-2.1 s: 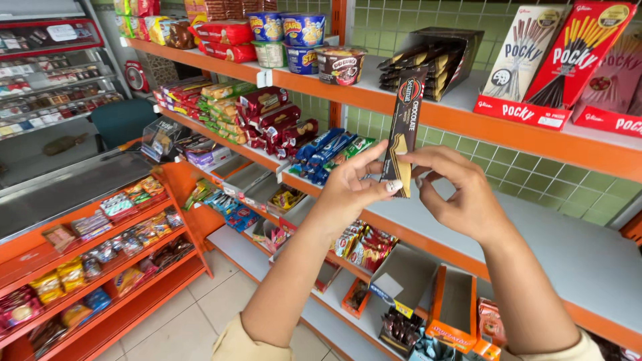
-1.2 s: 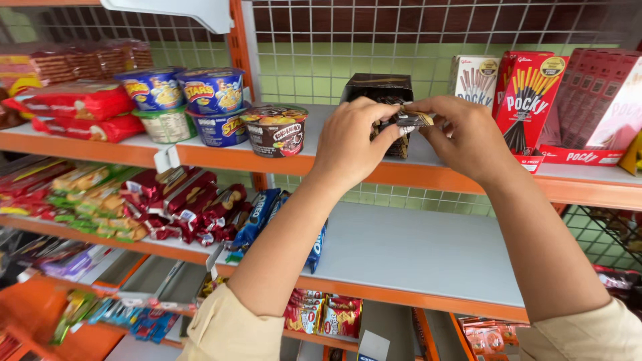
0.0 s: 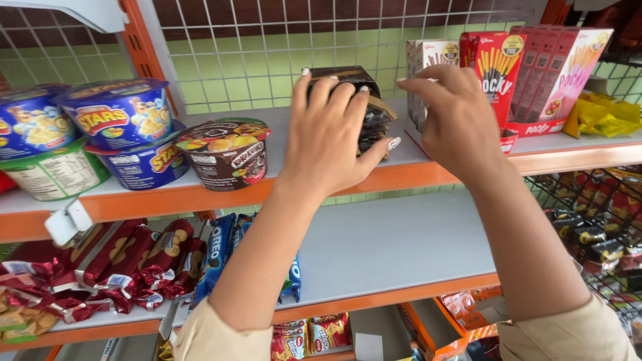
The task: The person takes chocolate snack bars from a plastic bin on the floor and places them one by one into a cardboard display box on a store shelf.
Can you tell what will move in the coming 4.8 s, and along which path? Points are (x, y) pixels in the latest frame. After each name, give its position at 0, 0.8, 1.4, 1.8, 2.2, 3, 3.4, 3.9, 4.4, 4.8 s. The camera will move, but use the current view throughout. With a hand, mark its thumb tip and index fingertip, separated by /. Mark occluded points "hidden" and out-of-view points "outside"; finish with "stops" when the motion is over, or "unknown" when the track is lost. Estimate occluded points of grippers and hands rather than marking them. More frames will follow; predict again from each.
left hand: (393, 140)/(363, 94) (443, 274)/(477, 266) (613, 349)/outside outside outside outside outside outside outside outside
right hand: (444, 105)/(402, 82) outside outside outside outside outside outside outside outside outside

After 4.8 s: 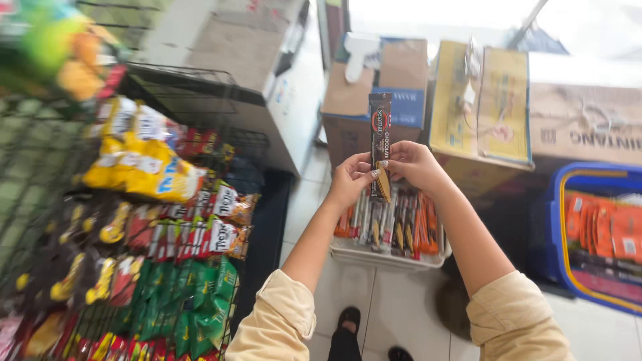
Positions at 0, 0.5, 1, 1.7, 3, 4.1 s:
dark brown Selamat chocolate wafer bar: (380, 146) (276, 198) outside hidden hidden hidden
left hand: (379, 172)/(374, 154) (298, 242)/(270, 210) outside unknown
right hand: (381, 165)/(384, 154) (308, 265)/(296, 223) outside unknown

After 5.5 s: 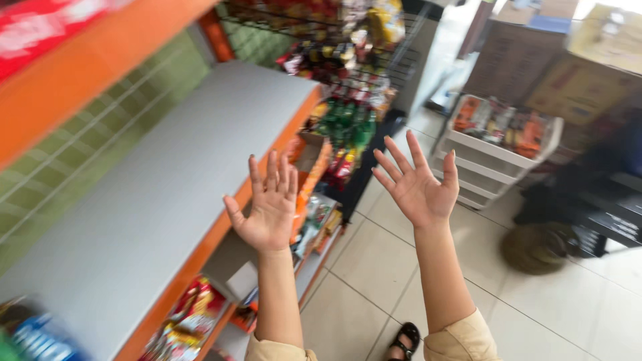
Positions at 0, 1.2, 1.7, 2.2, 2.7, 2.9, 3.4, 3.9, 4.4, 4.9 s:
dark brown Selamat chocolate wafer bar: hidden hidden (520, 130) (520, 130) (515, 139) (516, 136) (513, 120) (466, 95) (408, 117) (365, 192)
left hand: (225, 199)/(252, 159) (502, 99)/(525, 56) (499, 111)/(497, 112) (510, 135)/(514, 131) (515, 145)/(508, 148) (513, 145)/(505, 147) (509, 130)/(501, 126) (468, 108)/(459, 105) (414, 133)/(400, 130) (382, 204)/(363, 205)
right hand: (454, 154)/(410, 135) (544, 111)/(582, 71) (549, 124)/(553, 131) (518, 148)/(517, 147) (514, 154)/(510, 156) (511, 150)/(512, 149) (516, 132)/(518, 127) (474, 103)/(472, 96) (425, 128)/(416, 117) (390, 201)/(371, 190)

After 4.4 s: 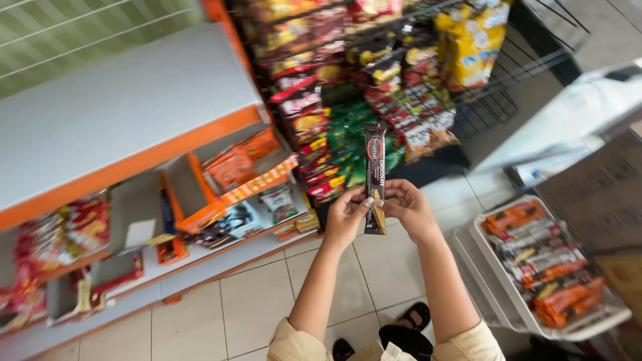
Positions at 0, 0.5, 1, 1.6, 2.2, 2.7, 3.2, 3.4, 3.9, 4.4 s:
dark brown Selamat chocolate wafer bar: (375, 179) (226, 233) (71, 326) outside outside outside outside outside outside hidden
left hand: (372, 200)/(365, 186) (238, 254)/(229, 241) (95, 342)/(85, 330) outside outside unknown
right hand: (375, 205)/(380, 186) (245, 258)/(238, 234) (112, 335)/(95, 311) outside outside outside outside outside outside outside

